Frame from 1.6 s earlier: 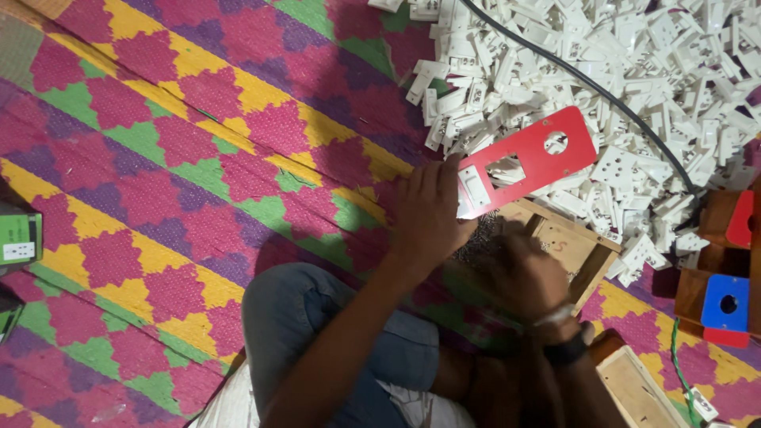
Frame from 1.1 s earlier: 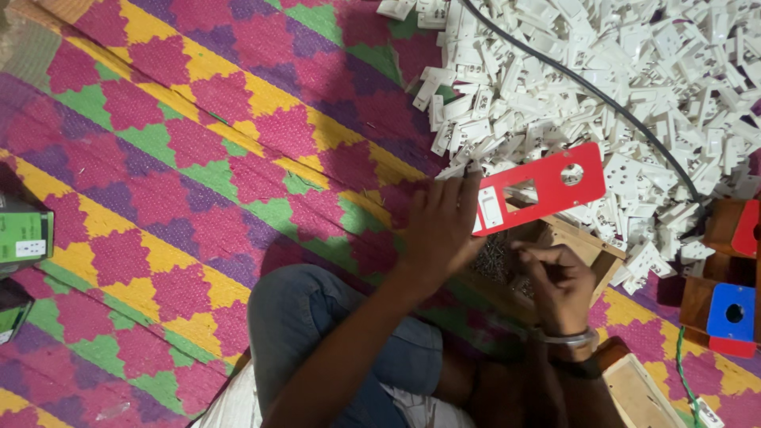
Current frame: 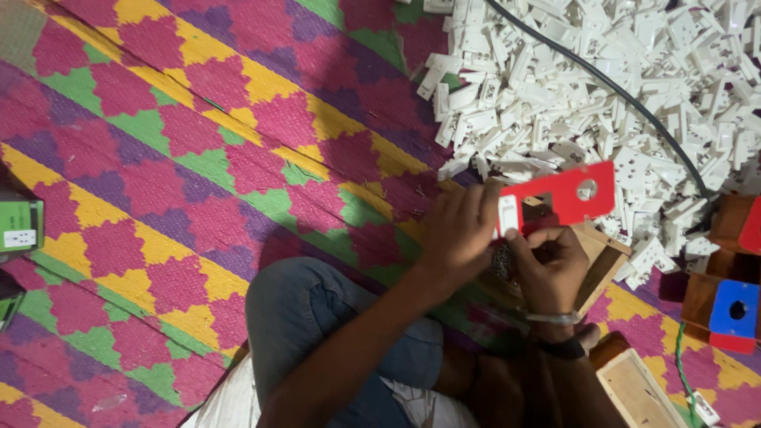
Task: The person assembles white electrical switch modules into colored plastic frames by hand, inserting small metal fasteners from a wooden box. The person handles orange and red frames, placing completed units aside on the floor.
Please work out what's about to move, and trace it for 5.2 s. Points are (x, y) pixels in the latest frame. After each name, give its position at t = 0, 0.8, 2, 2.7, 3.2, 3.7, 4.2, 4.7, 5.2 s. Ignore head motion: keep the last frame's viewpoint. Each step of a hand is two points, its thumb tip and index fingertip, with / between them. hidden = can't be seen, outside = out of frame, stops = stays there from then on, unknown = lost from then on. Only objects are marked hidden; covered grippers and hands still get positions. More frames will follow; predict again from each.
red plastic switch frame: (543, 203) (529, 183) (561, 212) hidden hidden (498, 169) (518, 174) (515, 172) (529, 182)
left hand: (487, 233)/(499, 182) (480, 221)/(479, 161) (494, 230)/(502, 194) unknown
right hand: (514, 237)/(528, 243) (508, 254)/(511, 244) (524, 225)/(525, 219) (591, 186)/(586, 200) (717, 196)/(697, 197) (596, 200)/(585, 187) (531, 265)/(536, 256) (522, 264)/(523, 238) (531, 246)/(527, 238)

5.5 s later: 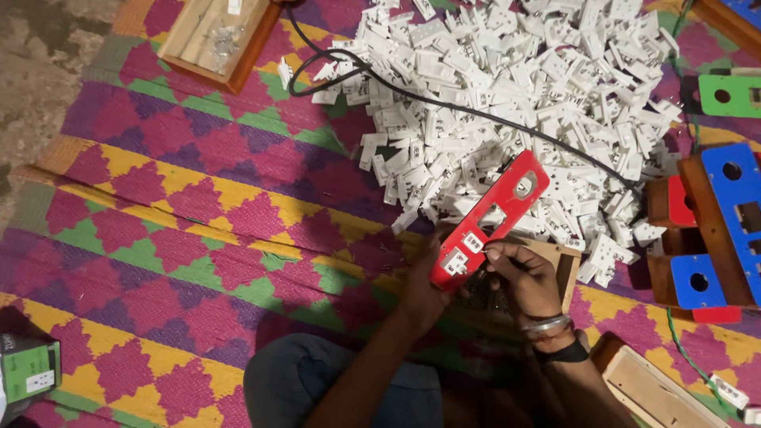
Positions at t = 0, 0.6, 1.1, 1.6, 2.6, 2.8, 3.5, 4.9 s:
red plastic switch frame: (490, 221) (491, 222) (474, 212) (469, 208) (472, 211) (493, 224) (511, 238) (529, 232)
left hand: (434, 243)/(451, 227) (434, 245)/(453, 232) (414, 236)/(450, 233) (422, 233)/(453, 226) (422, 232)/(442, 230) (466, 274)/(458, 235) (473, 265)/(483, 243) (493, 290)/(499, 262)
right hand: (494, 256)/(489, 250) (493, 255)/(490, 252) (474, 278)/(476, 246) (475, 282)/(476, 240) (516, 284)/(514, 263) (529, 270)/(524, 265) (503, 257)/(500, 252) (549, 245)/(549, 236)

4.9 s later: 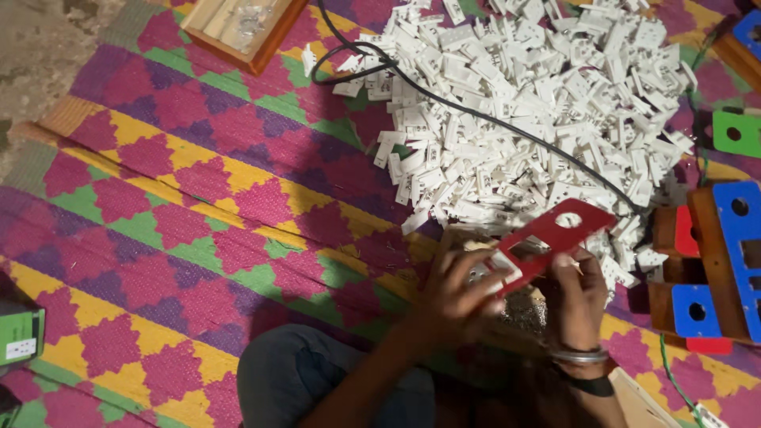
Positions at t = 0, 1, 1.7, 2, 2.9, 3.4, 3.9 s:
red plastic switch frame: (537, 245) (463, 224) (503, 253) (500, 251) (509, 258) (487, 255) (489, 257)
white switch module: hidden (587, 203) (492, 262) (505, 269) (491, 262) (476, 260) (481, 263)
left hand: (496, 299)/(506, 272) (440, 263)/(420, 212) (457, 285)/(464, 232) (453, 287)/(460, 231) (464, 298)/(468, 239) (461, 284)/(449, 230) (458, 284)/(451, 231)
right hand: (554, 261)/(555, 252) (578, 209)/(597, 202) (487, 275)/(505, 260) (505, 278)/(512, 260) (487, 269)/(493, 255) (516, 201)/(520, 187) (570, 242)/(552, 219)

